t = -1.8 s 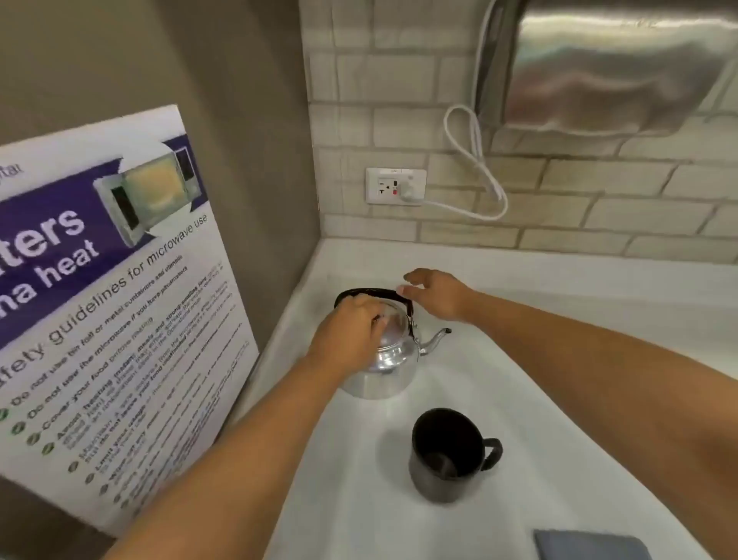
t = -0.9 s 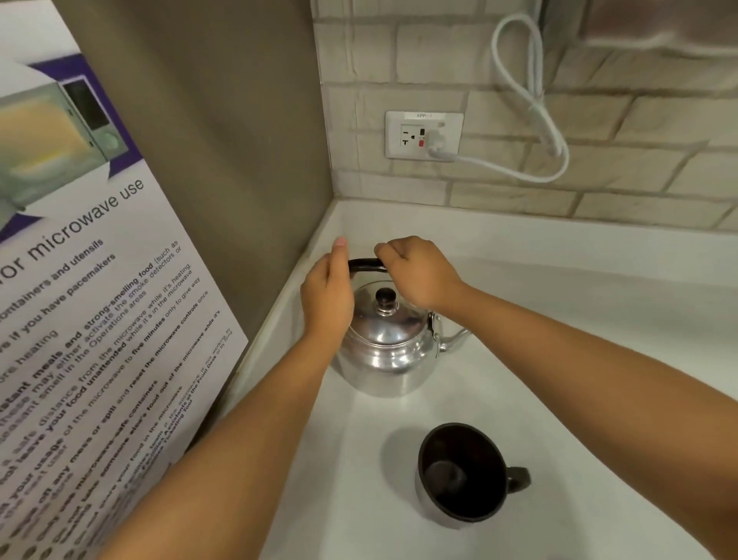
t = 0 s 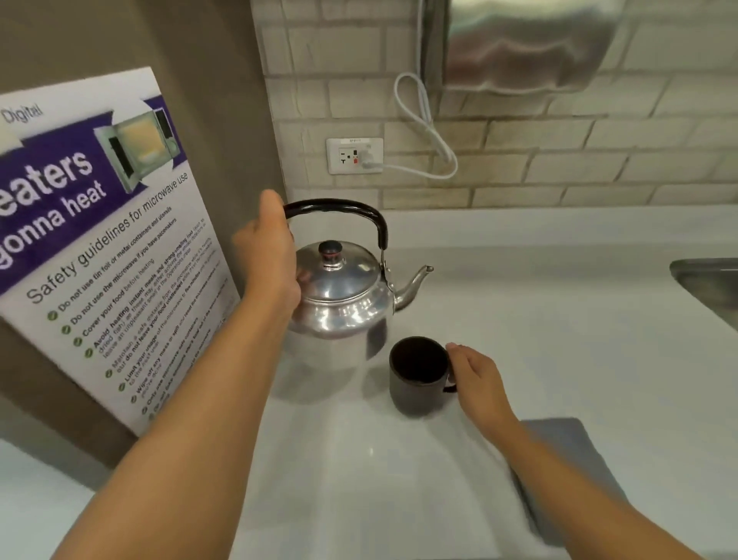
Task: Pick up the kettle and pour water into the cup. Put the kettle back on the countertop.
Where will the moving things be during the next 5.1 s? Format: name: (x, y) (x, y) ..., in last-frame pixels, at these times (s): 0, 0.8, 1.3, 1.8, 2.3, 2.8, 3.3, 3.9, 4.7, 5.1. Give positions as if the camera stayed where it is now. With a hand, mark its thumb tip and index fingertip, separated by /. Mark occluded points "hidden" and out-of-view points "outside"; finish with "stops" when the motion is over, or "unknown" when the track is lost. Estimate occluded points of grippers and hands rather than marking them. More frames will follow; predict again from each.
silver kettle with black handle: (339, 303) (343, 351) (349, 342) (352, 327) (349, 312) (352, 304) (350, 338) (350, 361) (351, 299) (353, 300)
left hand: (279, 202)/(282, 231) (336, 242)/(333, 288) (364, 230)/(347, 271) (397, 213)/(372, 249) (415, 204)/(387, 237) (430, 198)/(401, 234) (371, 224)/(352, 261) (297, 247)/(285, 274) (316, 236)/(313, 254) (312, 228)/(317, 264)
right hand: (450, 345)/(457, 377) (475, 353)/(477, 381) (474, 351)/(478, 379) (474, 351)/(476, 380) (474, 351)/(475, 382) (474, 351)/(476, 379) (474, 353)/(476, 383) (474, 353)/(476, 382) (393, 226)/(397, 234) (359, 243)/(371, 253)

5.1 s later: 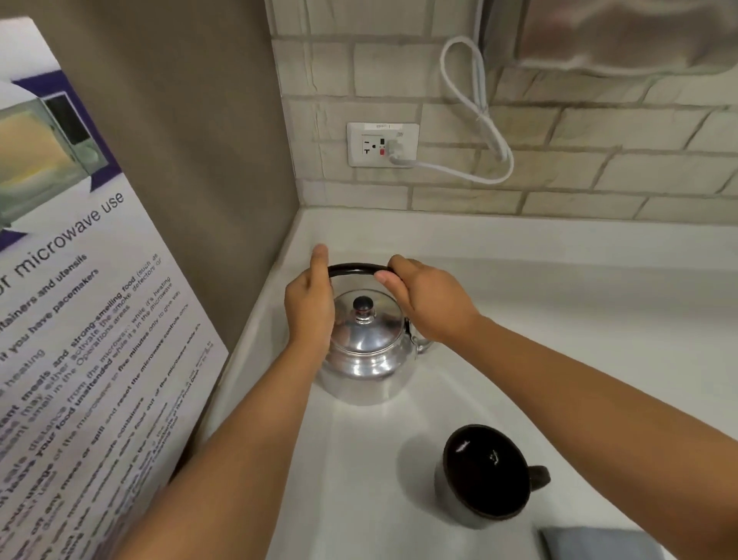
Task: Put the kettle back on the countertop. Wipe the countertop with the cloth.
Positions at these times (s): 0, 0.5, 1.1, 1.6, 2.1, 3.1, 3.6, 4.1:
gray folded cloth: (600, 546) (600, 546) (600, 546) (600, 546) (575, 439) outside (381, 497) (382, 460)
left hand: (320, 246)/(323, 292) (349, 246)/(325, 289) (351, 258)/(323, 289) (383, 421)/(378, 427) (400, 478)/(388, 430) (372, 474)/(372, 437) (404, 548)/(387, 478) (401, 505)/(400, 446)
right hand: (379, 271)/(394, 280) (383, 259)/(399, 273) (389, 277)/(394, 281) (608, 473)/(584, 458) (544, 448)/(543, 405) outside outside/(517, 553) outside/(551, 498)

